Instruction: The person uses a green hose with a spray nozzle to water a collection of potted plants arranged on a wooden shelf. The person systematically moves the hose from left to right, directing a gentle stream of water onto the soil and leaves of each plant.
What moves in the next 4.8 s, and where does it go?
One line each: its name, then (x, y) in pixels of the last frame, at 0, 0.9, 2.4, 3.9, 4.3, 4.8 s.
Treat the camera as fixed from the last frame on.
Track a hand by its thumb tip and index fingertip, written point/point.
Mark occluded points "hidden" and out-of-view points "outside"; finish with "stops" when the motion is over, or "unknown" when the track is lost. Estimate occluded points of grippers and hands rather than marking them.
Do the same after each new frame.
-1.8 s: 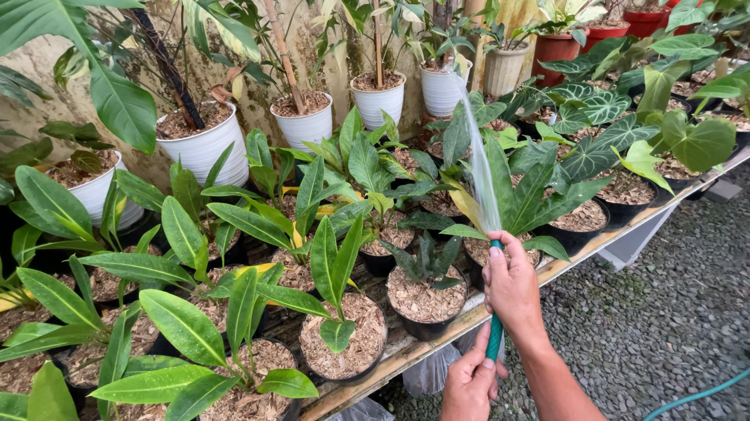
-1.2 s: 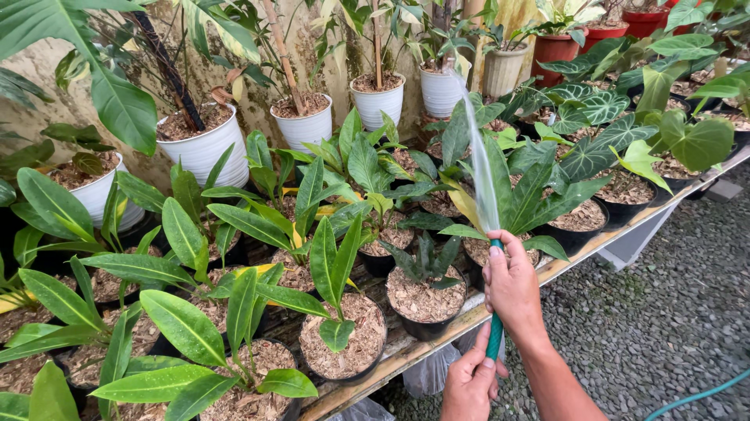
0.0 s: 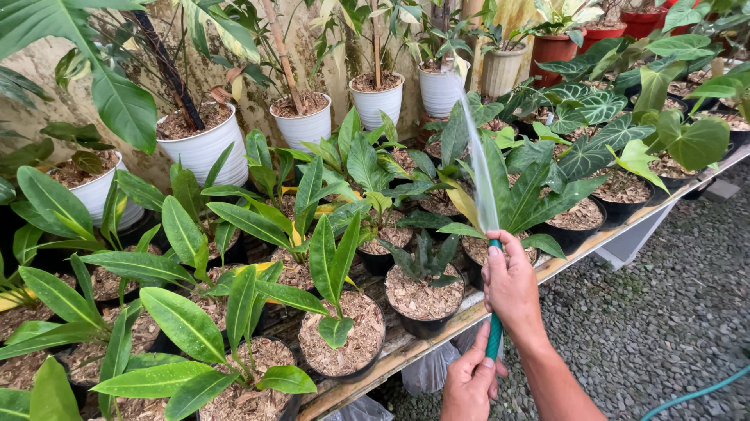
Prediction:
green garden hose: (495, 336) (496, 336) outside outside outside outside
left hand: (490, 359)/(489, 327) (491, 359)/(490, 327) outside outside outside outside
right hand: (491, 250)/(486, 236) (492, 250)/(487, 236) (246, 404)/(231, 385) outside outside outside

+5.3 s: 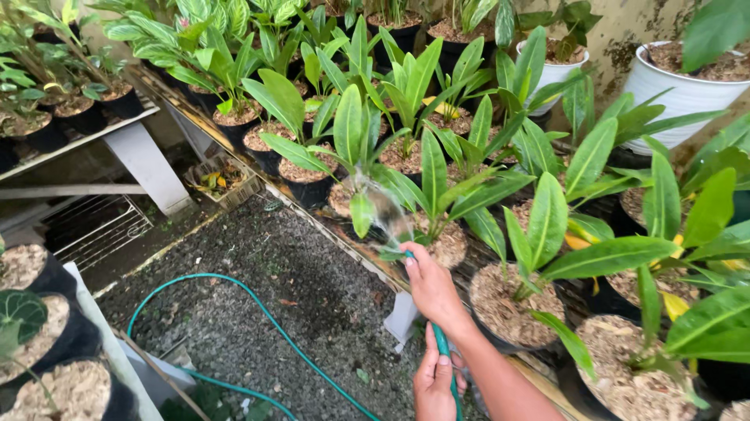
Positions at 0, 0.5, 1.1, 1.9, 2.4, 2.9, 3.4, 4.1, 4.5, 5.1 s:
green garden hose: (442, 341) (427, 315) (415, 311) (416, 310) (407, 302) (403, 301) (404, 298) (415, 319) (460, 332) (476, 348)
left hand: (444, 355)/(430, 328) (428, 331)/(425, 304) (417, 330)/(418, 303) (418, 327)/(418, 302) (408, 317)/(410, 294) (404, 315)/(407, 293) (405, 313)/(408, 290) (421, 337)/(415, 312) (458, 350)/(458, 321) (472, 365)/(473, 335)
right hand: (408, 260)/(404, 245) (419, 238)/(419, 225) (411, 235)/(415, 223) (412, 233)/(414, 221) (408, 226)/(414, 213) (403, 229)/(412, 212) (404, 225)/(413, 207) (393, 239)/(393, 228) (466, 252)/(467, 239) (491, 271)/(493, 257)

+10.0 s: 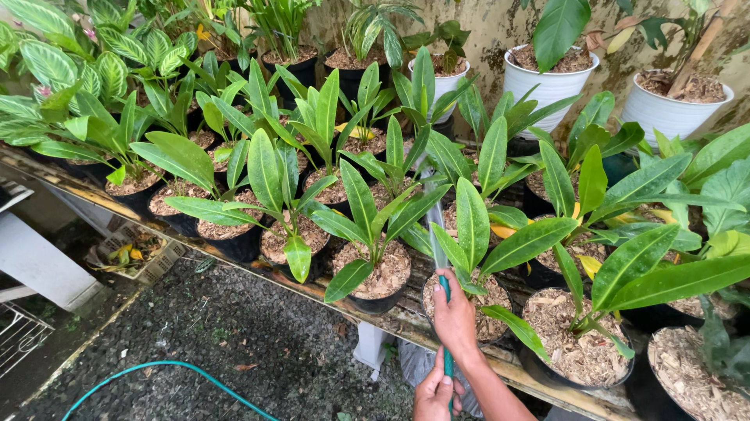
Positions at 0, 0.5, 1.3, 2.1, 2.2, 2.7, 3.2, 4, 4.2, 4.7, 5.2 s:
right hand: (438, 288)/(439, 271) (430, 290)/(427, 275) (431, 292)/(429, 279) (425, 296)/(422, 283) (424, 296)/(421, 283) (425, 296)/(422, 283) (427, 297)/(424, 283) (427, 296)/(424, 283) (427, 295)/(424, 282) stops

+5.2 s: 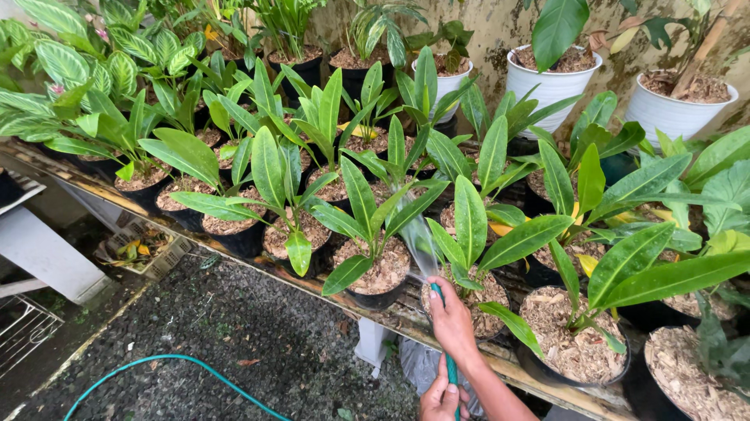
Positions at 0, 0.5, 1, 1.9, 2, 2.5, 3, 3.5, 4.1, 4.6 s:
green garden hose: (451, 370) (455, 371) (455, 370) (453, 377) (457, 378) (498, 388) (505, 394) (487, 411) (521, 417) outside
left hand: (453, 386)/(444, 359) (457, 387)/(448, 359) (457, 386)/(449, 358) (461, 396)/(444, 363) (466, 396)/(449, 365) (506, 408)/(482, 380) (514, 416)/(490, 384) outside/(473, 397) outside/(511, 409) outside/(628, 403)
right hand: (434, 295)/(433, 279) (439, 295)/(435, 281) (438, 294)/(434, 280) (426, 307)/(415, 291) (427, 309)/(414, 291) (449, 320)/(432, 304) (462, 326)/(447, 312) (442, 344)/(427, 332) (456, 331)/(442, 319) (541, 340)/(521, 327)

